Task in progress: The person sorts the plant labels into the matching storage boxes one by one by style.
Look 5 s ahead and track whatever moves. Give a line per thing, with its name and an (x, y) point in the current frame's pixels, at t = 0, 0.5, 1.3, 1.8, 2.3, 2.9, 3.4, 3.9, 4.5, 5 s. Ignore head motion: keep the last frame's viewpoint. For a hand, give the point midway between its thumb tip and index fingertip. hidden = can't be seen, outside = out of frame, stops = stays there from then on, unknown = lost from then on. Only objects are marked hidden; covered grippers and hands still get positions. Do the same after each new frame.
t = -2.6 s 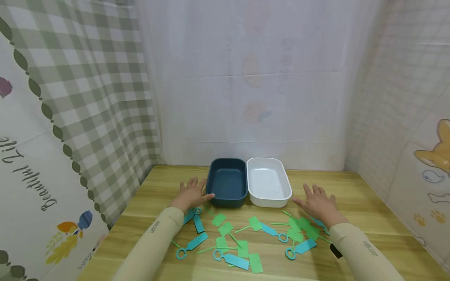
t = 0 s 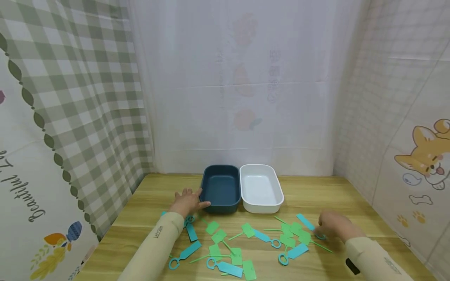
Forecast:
blue ring-loop plant label: (307, 222) (306, 222) (305, 224) (306, 220) (302, 209) (294, 194) (278, 190) (267, 188) (261, 189) (257, 200)

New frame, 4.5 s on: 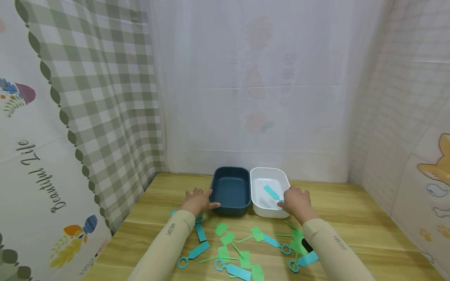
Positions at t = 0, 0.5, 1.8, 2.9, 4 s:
blue ring-loop plant label: (272, 193) (267, 203) stops
right hand: (289, 206) (290, 205) (308, 204) (313, 233) (315, 241)

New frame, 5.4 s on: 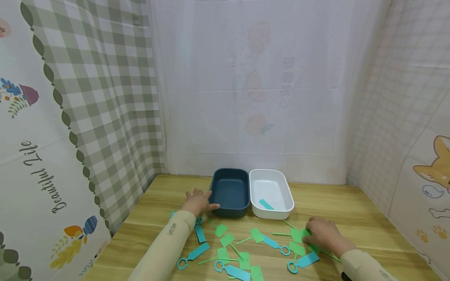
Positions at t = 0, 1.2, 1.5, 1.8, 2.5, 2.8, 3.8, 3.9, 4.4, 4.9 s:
green T-shaped plant label: (304, 233) (305, 233) (305, 233) (306, 232) (307, 232) (307, 233) (308, 233) (308, 232) (309, 226) (313, 220)
right hand: (310, 239) (311, 237) (311, 237) (311, 236) (313, 237) (313, 239) (314, 237) (315, 237) (315, 229) (319, 224)

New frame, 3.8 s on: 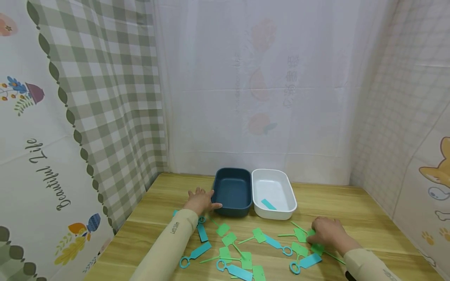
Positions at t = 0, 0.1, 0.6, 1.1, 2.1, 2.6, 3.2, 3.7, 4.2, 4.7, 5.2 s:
green T-shaped plant label: (311, 233) (311, 233) (312, 226) (316, 221) (292, 205) (276, 199) (259, 194) (242, 196) (236, 206) stops
right hand: (317, 238) (317, 237) (318, 230) (322, 225) (297, 210) (281, 203) (264, 198) (246, 198) (244, 202) (249, 199) (259, 199)

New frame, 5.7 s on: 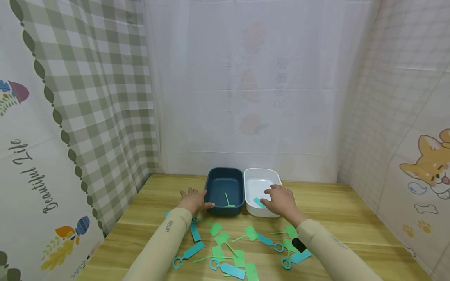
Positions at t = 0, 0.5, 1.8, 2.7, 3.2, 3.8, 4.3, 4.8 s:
green T-shaped plant label: (307, 244) (307, 244) (307, 244) (308, 238) (308, 237) (308, 234) (302, 223) (297, 217)
right hand: (268, 199) (281, 202) (316, 242) (314, 242) (315, 241) (316, 240) (309, 228) (303, 222)

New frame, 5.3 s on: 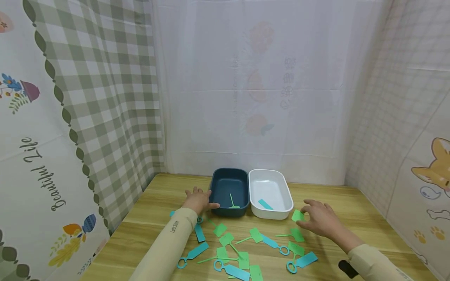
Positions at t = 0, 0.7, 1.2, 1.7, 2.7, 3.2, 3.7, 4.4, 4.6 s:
green T-shaped plant label: (298, 216) (278, 204) (264, 197) (250, 192) (228, 188) (221, 204) stops
right hand: (305, 222) (285, 210) (271, 201) (256, 195) (233, 191) (240, 193) (254, 196) (269, 208) (274, 216)

